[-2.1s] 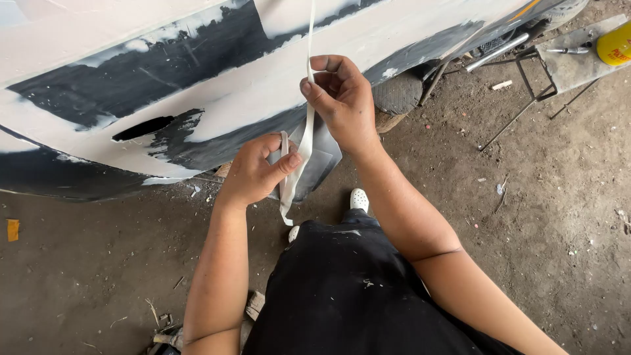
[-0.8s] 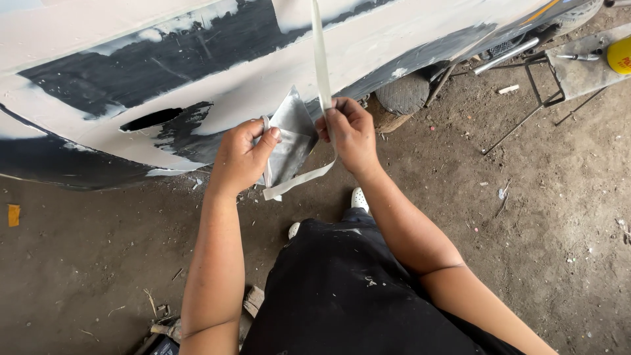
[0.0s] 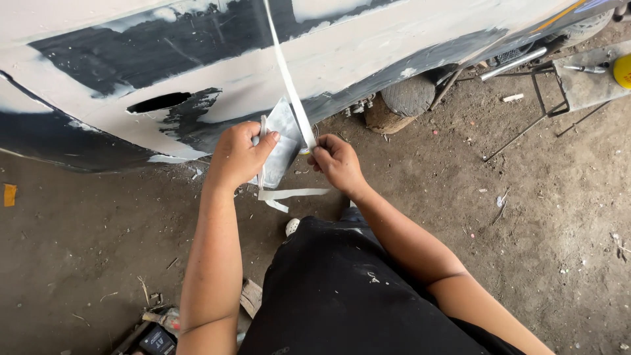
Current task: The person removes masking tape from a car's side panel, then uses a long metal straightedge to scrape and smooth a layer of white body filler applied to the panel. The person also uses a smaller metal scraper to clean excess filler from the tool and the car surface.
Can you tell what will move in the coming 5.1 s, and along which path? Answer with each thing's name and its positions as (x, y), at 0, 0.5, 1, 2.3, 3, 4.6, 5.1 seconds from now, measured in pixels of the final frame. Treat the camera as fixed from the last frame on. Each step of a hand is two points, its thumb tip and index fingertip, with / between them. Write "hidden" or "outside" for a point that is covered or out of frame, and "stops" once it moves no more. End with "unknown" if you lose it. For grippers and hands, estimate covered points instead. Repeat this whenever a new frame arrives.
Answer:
white masking tape strip: (309, 143) (291, 174) (266, 180) (211, 220) (200, 247) outside (179, 313)
flat metal scraper blade: (280, 143) (281, 138) (270, 162) (251, 234) (174, 278) hidden hidden
left hand: (277, 135)/(263, 145) (276, 132)/(268, 139) (259, 164)/(253, 167) (238, 237)/(240, 234) (161, 282)/(167, 288) unknown
right hand: (316, 148)/(313, 149) (301, 188)/(295, 186) (304, 181)/(300, 169) (173, 202)/(175, 195) (152, 238)/(151, 233) (103, 168)/(120, 183) (172, 180)/(186, 192)

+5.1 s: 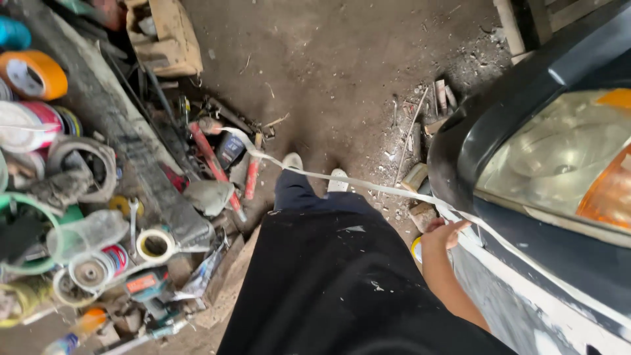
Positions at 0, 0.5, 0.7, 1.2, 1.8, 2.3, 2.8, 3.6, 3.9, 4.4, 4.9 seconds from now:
white masking tape strip: (306, 174) (265, 125) (224, 76) (196, 100) (137, 198) (171, 205) (159, 240) (285, 309) outside outside outside
flat metal scraper blade: hidden outside (178, 0) (202, 156) (93, 173) (111, 255) (141, 231) outside outside outside outside
right hand: (469, 221)/(447, 220) (334, 143)/(336, 130) (245, 105)/(239, 62) (200, 91)/(194, 78) (58, 155)/(56, 167) (121, 204)/(128, 209) (96, 226)/(105, 234) (285, 315)/(286, 313) outside outside outside

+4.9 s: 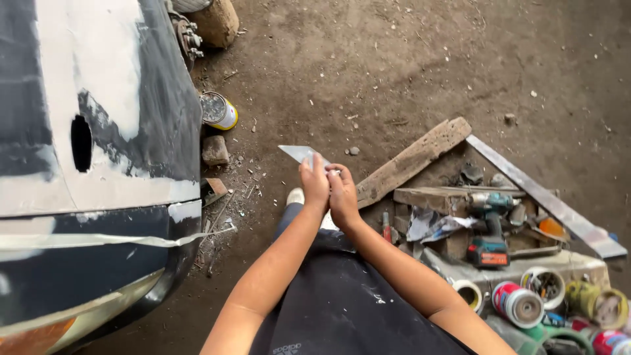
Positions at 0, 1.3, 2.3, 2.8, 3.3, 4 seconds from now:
white masking tape strip: (333, 174) outside (270, 96) hidden hidden hidden
flat metal scraper blade: (301, 155) outside (254, 100) (256, 113) (247, 78) outside
left hand: (313, 156)/(314, 156) outside (257, 94)/(259, 102) (256, 108)/(259, 114) (245, 81)/(250, 86) outside
right hand: (332, 174)/(327, 169) outside (258, 90)/(260, 92) (214, 101)/(222, 103) (239, 63)/(246, 71) outside

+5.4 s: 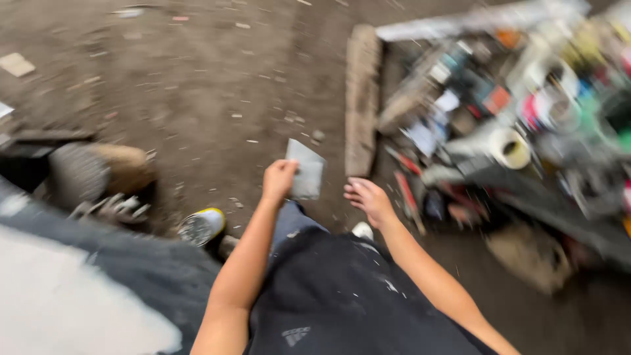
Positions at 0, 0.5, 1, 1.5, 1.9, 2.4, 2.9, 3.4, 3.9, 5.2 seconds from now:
flat metal scraper blade: (306, 170) (317, 213) (314, 168) (272, 184) (292, 179) (288, 180) (295, 183) (301, 172) (451, 143) (499, 112)
left hand: (296, 164)/(298, 169) (301, 203)/(303, 206) (296, 165)/(299, 164) (256, 181)/(261, 184) (275, 179)/(280, 181) (271, 180)/(275, 182) (280, 178)/(283, 182) (282, 165)/(285, 167) (433, 139)/(430, 140) (477, 111)/(480, 99)
right hand: (358, 186)/(351, 182) (362, 220)/(354, 216) (371, 211)/(375, 197) (591, 94)/(562, 75) (439, 105)/(469, 52) (359, 156)/(349, 141) (491, 128)/(422, 101) (443, 179)/(433, 179) (446, 172)/(445, 168) (506, 178)/(506, 170)

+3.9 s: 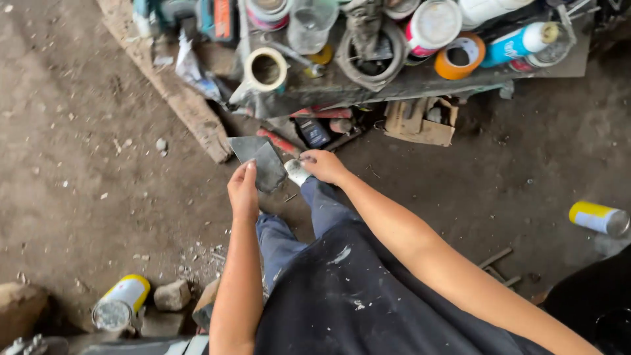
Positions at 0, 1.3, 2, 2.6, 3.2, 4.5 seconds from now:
flat metal scraper blade: (258, 161) (268, 84) (285, 86) (295, 71) hidden hidden
flat metal scraper blade: hidden (332, 121) (351, 138) (324, 141) (277, 130) outside
left hand: (249, 165)/(253, 161) (257, 97)/(248, 84) (284, 107)/(268, 97) (303, 142)/(304, 138) (221, 200)/(223, 201) (120, 168)/(128, 171)
right hand: (303, 161)/(302, 154) (345, 123)/(339, 113) (352, 145)/(353, 131) (332, 137)/(329, 126) (268, 103)/(264, 108) outside

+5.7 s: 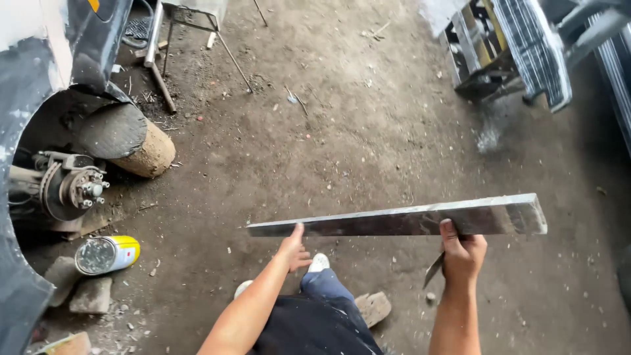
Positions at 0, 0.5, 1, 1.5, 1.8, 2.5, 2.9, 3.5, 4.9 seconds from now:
flat metal scraper blade: (434, 269) (434, 181) (383, 235) (304, 177) (261, 171) (228, 78) (186, 88) (135, 173) outside
long metal straightedge: (394, 221) (320, 190) (245, 221) (168, 224) (151, 216) (107, 171) (67, 192) (34, 189) outside
left hand: (299, 225)/(302, 242) (262, 214)/(272, 211) (210, 249)/(219, 238) (170, 233)/(168, 225) (159, 222)/(152, 212) (66, 245)/(65, 232) (23, 254)/(25, 238) (9, 236)/(1, 223) outside
right hand: (445, 222)/(447, 222) (422, 140)/(418, 145) (363, 227)/(366, 233) (277, 159)/(273, 159) (227, 137)/(224, 143) (226, 43)/outside (157, 88)/(184, 18) (86, 121)/(102, 127) outside

